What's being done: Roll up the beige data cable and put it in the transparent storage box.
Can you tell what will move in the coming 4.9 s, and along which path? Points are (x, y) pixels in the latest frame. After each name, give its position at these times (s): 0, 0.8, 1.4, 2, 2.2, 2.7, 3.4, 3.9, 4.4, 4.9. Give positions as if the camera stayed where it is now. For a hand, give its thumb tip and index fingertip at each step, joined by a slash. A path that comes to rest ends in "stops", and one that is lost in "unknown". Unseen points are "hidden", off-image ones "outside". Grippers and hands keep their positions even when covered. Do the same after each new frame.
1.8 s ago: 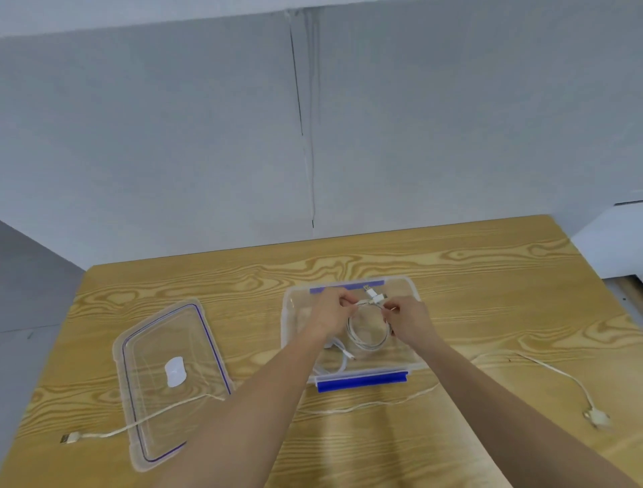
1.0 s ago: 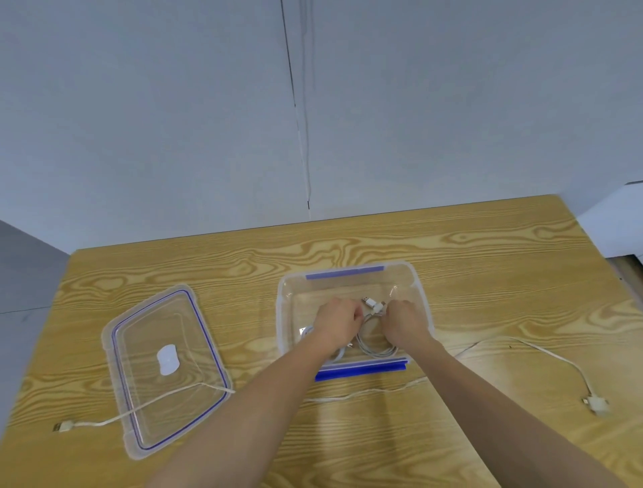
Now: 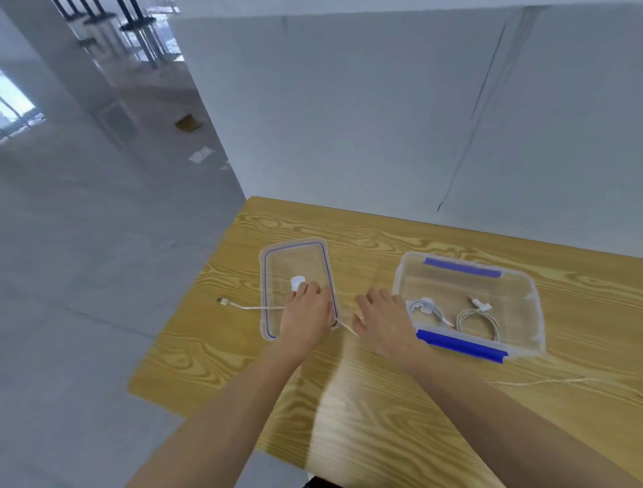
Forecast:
beige data cable: (351, 330) (288, 309) (302, 289) (396, 337) (423, 348) (476, 327) (512, 309) (497, 291) (489, 277) (511, 277)
left hand: (325, 306)/(322, 303) (232, 316)/(242, 304) (237, 295)/(236, 300) (315, 261)/(320, 267) (361, 265)/(364, 269) (453, 272)/(467, 270) (494, 263)/(497, 274) (459, 208)/(464, 228) (462, 227)/(480, 236) (461, 302)/(451, 327)
right hand: (359, 323)/(366, 314) (311, 311)/(317, 309) (317, 291)/(321, 295) (385, 269)/(373, 277) (418, 278)/(401, 280) (488, 279)/(468, 265) (528, 258)/(507, 257) (498, 244)/(472, 251) (523, 227)/(508, 237) (570, 215)/(546, 222)

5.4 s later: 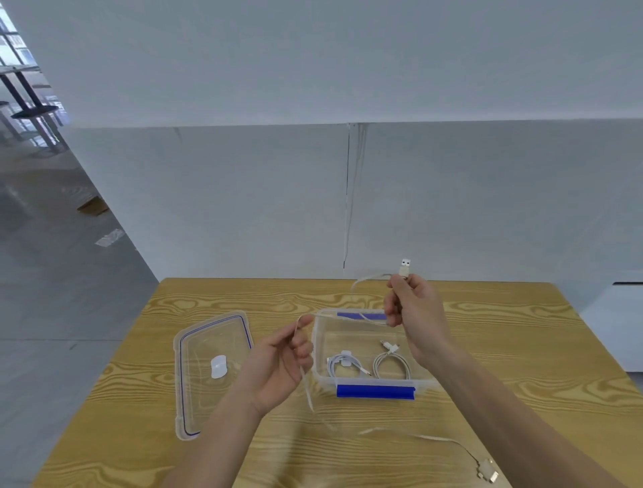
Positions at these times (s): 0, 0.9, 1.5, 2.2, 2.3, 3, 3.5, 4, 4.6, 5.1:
beige data cable: (358, 316) (346, 303) (357, 302) (340, 320) (343, 320) (334, 330) (333, 332) (332, 331) (337, 331) (345, 323)
left hand: (303, 322)/(315, 318) (336, 294)/(346, 284) (352, 340)/(358, 347) (334, 329)/(339, 335) (332, 337)/(340, 340) (312, 317)/(311, 336) (311, 321)/(307, 340) (321, 334)/(318, 344) (319, 349)/(321, 348) (277, 330)/(288, 331)
right hand: (394, 276)/(385, 286) (352, 289)/(338, 292) (376, 271)/(367, 279) (360, 285)/(350, 293) (364, 287)/(354, 293) (359, 291)/(340, 290) (361, 292)/(368, 311) (353, 296)/(341, 306) (348, 299)/(356, 320) (363, 297)/(357, 312)

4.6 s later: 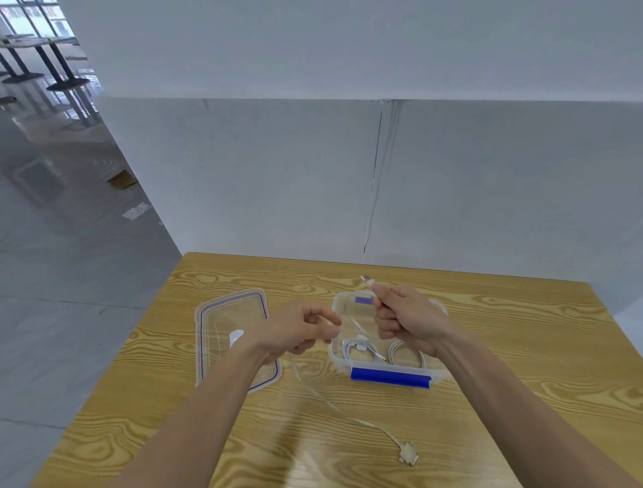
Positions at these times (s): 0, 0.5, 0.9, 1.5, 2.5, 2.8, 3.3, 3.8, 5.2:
beige data cable: (358, 314) (366, 307) (353, 300) (352, 291) (383, 285) (370, 298) (355, 299) (360, 285) (350, 301)
left hand: (339, 331)/(341, 330) (297, 309)/(308, 311) (340, 291)/(350, 289) (359, 304)/(369, 288) (287, 370)/(282, 387) (254, 332)/(251, 347) (320, 268)/(335, 269) (366, 298)/(380, 304) (324, 272)/(338, 274)
right hand: (371, 283)/(378, 305) (386, 282)/(380, 297) (367, 290)/(356, 300) (360, 287)/(350, 301) (405, 256)/(402, 274) (385, 270)/(384, 290) (369, 291)/(365, 309) (375, 267)/(357, 308) (365, 283)/(350, 287)

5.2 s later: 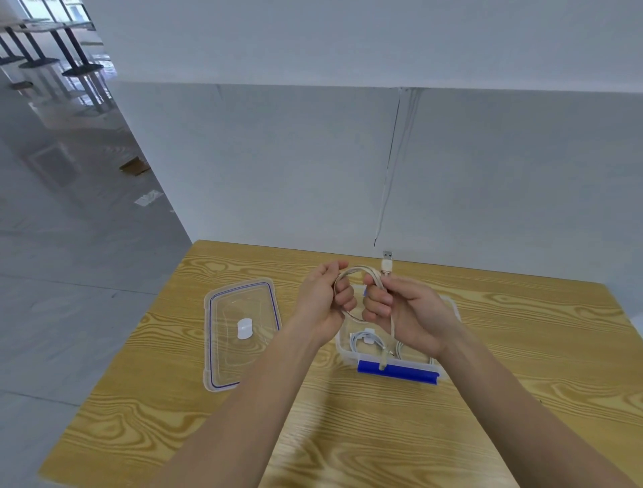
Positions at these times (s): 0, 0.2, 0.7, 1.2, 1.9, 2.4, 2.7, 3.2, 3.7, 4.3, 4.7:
beige data cable: (361, 294) (372, 283) (365, 288) (356, 301) (363, 291) (355, 300) (354, 295) (356, 302) (363, 308) (359, 308) (359, 331)
left hand: (335, 264)/(349, 266) (344, 285)/(370, 297) (356, 318)/(361, 313) (354, 309)/(361, 296) (345, 302)/(351, 293) (331, 298)/(333, 288) (330, 291)/(332, 285) (336, 285)/(334, 280) (345, 286)/(345, 280) (342, 295)/(343, 289) (343, 321)/(346, 317)
right hand: (377, 277)/(362, 280) (389, 265)/(381, 269) (386, 260)/(383, 280) (374, 271)/(368, 291) (386, 270)/(375, 284) (378, 274)/(351, 289) (379, 283)/(355, 284) (358, 306)/(337, 306) (369, 313)/(357, 322) (392, 288)/(392, 308) (372, 308)/(370, 320)

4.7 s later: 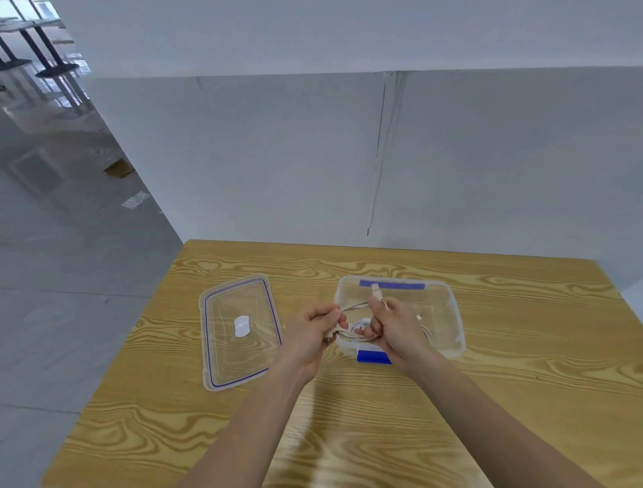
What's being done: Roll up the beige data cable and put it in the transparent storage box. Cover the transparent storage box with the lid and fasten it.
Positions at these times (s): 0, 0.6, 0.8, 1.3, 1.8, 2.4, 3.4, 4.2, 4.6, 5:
beige data cable: (357, 321) (368, 312) (380, 298) (388, 311) (386, 311) stops
transparent lid with blue trim: (242, 330) (242, 330) (242, 330) (242, 330) (242, 330) (242, 330) (245, 326) (311, 281) (360, 270) (387, 271)
left hand: (339, 313)/(343, 308) (350, 295)/(355, 293) (368, 284)/(370, 285) (374, 298)/(375, 297) (371, 294)/(372, 299) (287, 289)/(283, 273) (213, 346)/(213, 333) (260, 246)/(258, 221) (300, 223)/(296, 241) (330, 243)/(331, 257)
right hand: (368, 297)/(366, 310) (390, 301)/(383, 309) (398, 292)/(394, 299) (400, 301)/(403, 311) (403, 296)/(408, 302) (303, 299)/(310, 288) (281, 326)/(283, 320) (357, 295)/(349, 288) (403, 285)/(387, 293) (446, 265)/(448, 261)

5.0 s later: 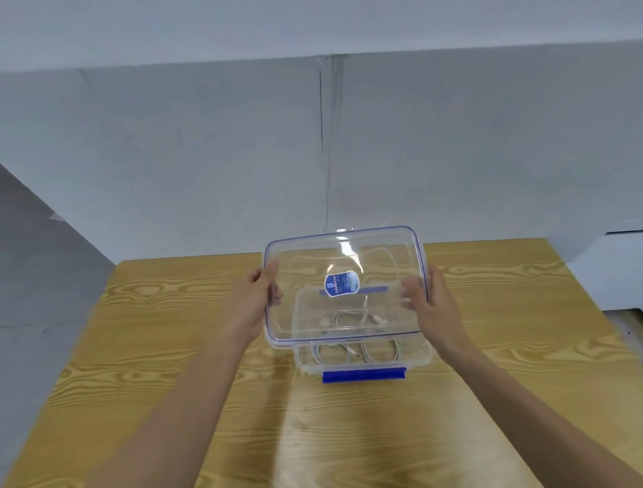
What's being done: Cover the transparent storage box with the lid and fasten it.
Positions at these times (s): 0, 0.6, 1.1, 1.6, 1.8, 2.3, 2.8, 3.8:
transparent lid with blue trim: (344, 286) (362, 317) (359, 325) (360, 324) (361, 329) stops
left hand: (277, 261)/(280, 277) (306, 306)/(302, 293) (303, 318)/(303, 300) (302, 313)/(291, 299) (303, 320)/(293, 308) (351, 291)/(330, 273) (353, 296)/(344, 295) (348, 290)/(349, 285)
right hand: (405, 276)/(407, 268) (419, 310)/(420, 322) (417, 317)/(415, 324) (417, 310)/(412, 314) (416, 312)/(411, 314) (401, 340)/(419, 349) (387, 349)/(388, 368) (367, 357)/(362, 372)

